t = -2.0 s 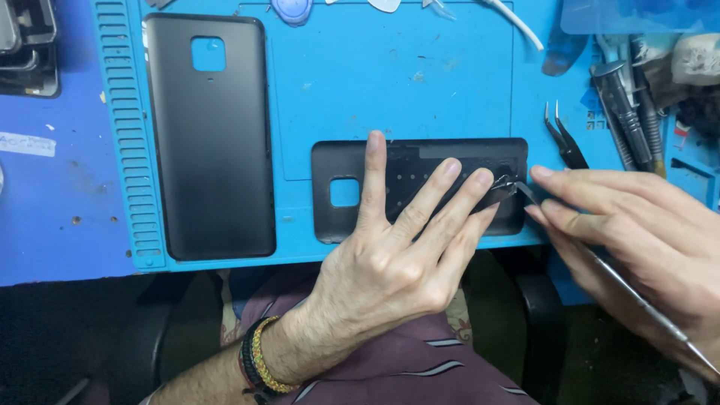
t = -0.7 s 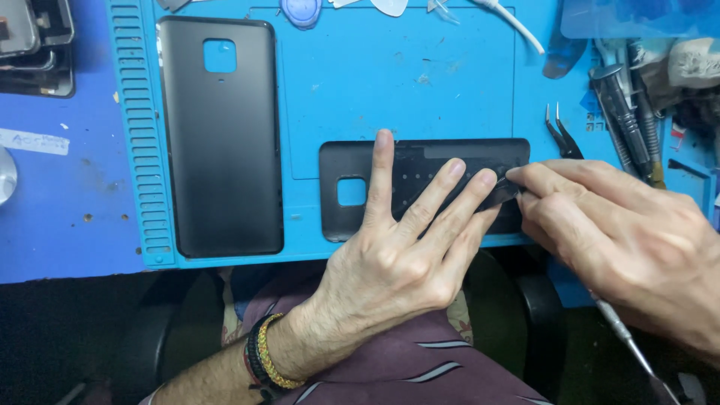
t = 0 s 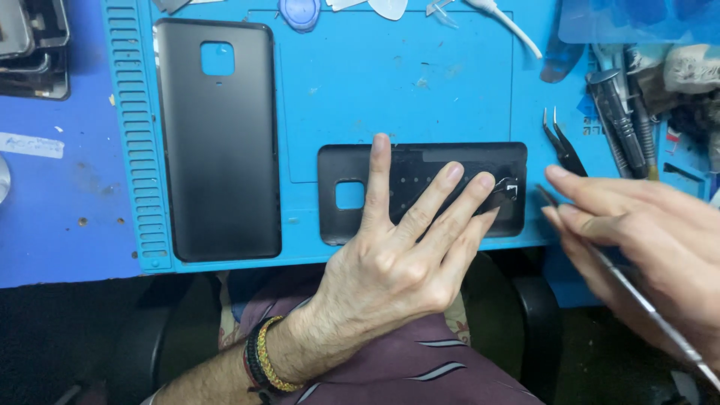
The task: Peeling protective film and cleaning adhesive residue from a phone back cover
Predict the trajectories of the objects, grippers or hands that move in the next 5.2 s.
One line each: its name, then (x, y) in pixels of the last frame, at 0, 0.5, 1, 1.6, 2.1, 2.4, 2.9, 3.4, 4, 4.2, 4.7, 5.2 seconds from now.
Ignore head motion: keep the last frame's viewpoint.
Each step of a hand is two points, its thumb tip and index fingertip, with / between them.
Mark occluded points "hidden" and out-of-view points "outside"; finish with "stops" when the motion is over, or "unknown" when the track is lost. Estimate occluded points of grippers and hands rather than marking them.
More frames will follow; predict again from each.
long metal pry tool: (632, 291) (594, 294) (605, 300) (619, 307) (621, 285) (614, 274) (630, 256) (626, 281) (576, 315) (568, 322) (550, 331) (595, 329)
left hand: (487, 217)/(494, 205) (491, 218)/(498, 206) (489, 219)/(496, 205) (490, 220)/(487, 210) (491, 220)/(487, 211) (495, 218)/(480, 213) (494, 219)/(474, 215) (456, 244)/(482, 233) (456, 240)/(474, 233) (457, 244)/(473, 235) (456, 240)/(462, 237) (457, 244)/(458, 239)
right hand: (551, 229)/(568, 223) (532, 218)/(539, 211) (540, 219)/(541, 212) (532, 218)/(547, 209) (558, 230)/(535, 206) (567, 236)/(531, 197) (550, 210)/(548, 197) (562, 241)/(543, 224) (534, 245)/(541, 237) (542, 254)/(541, 239) (532, 247)/(530, 239) (563, 261)/(536, 241)

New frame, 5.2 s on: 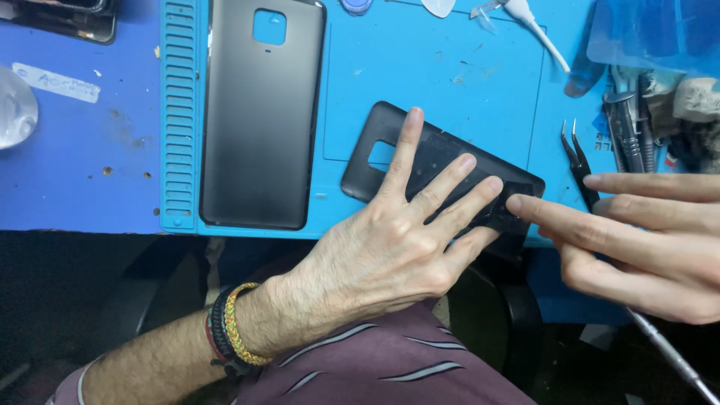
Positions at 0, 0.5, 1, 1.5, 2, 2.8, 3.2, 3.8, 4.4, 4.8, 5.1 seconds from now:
black phone back cover with inner film: (441, 181) (445, 180) (446, 180) (446, 182) (444, 182) (445, 180) (445, 181) (442, 185) (470, 194) (486, 203) (490, 205)
long metal pry tool: (626, 307) (700, 219) (657, 305) (645, 295) (644, 281) (611, 188) (612, 174) stops
left hand: (482, 232)/(483, 229) (475, 233)/(490, 230) (476, 239)/(492, 229) (475, 243)/(498, 228) (476, 247)/(497, 227) (474, 248)/(491, 229) (475, 257)/(491, 233) (473, 259)/(494, 230) (496, 271)/(501, 268) (480, 296)/(504, 282) (490, 256)/(525, 281)
right hand: (580, 257)/(556, 236) (606, 206)/(605, 208) (588, 264)/(547, 240) (558, 245)/(554, 229) (541, 239)/(562, 235) (598, 260)/(609, 207) (637, 211)/(602, 190) (526, 244)/(511, 207) (543, 263)/(534, 237) (545, 263)/(533, 247) (559, 266)/(555, 268)

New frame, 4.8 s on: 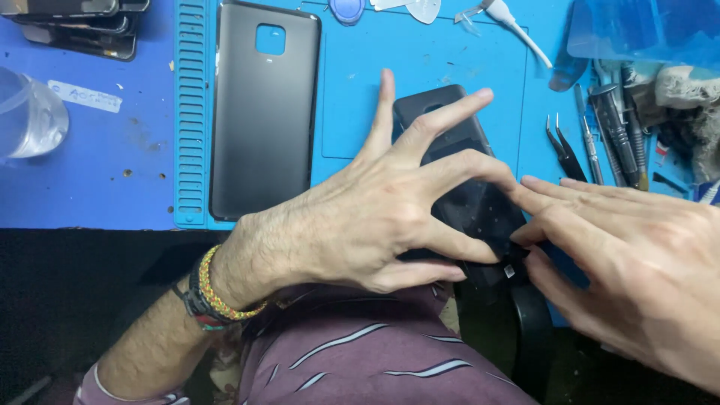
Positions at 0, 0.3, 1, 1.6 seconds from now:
black phone back cover with inner film: (470, 192) (473, 194) (490, 153) (457, 162)
left hand: (467, 278)/(487, 263) (476, 242)/(506, 261) (466, 240)/(442, 177) (453, 228)/(453, 101)
right hand: (529, 247)/(517, 232) (541, 248)/(538, 250) (518, 229)/(519, 185) (480, 236)/(483, 225)

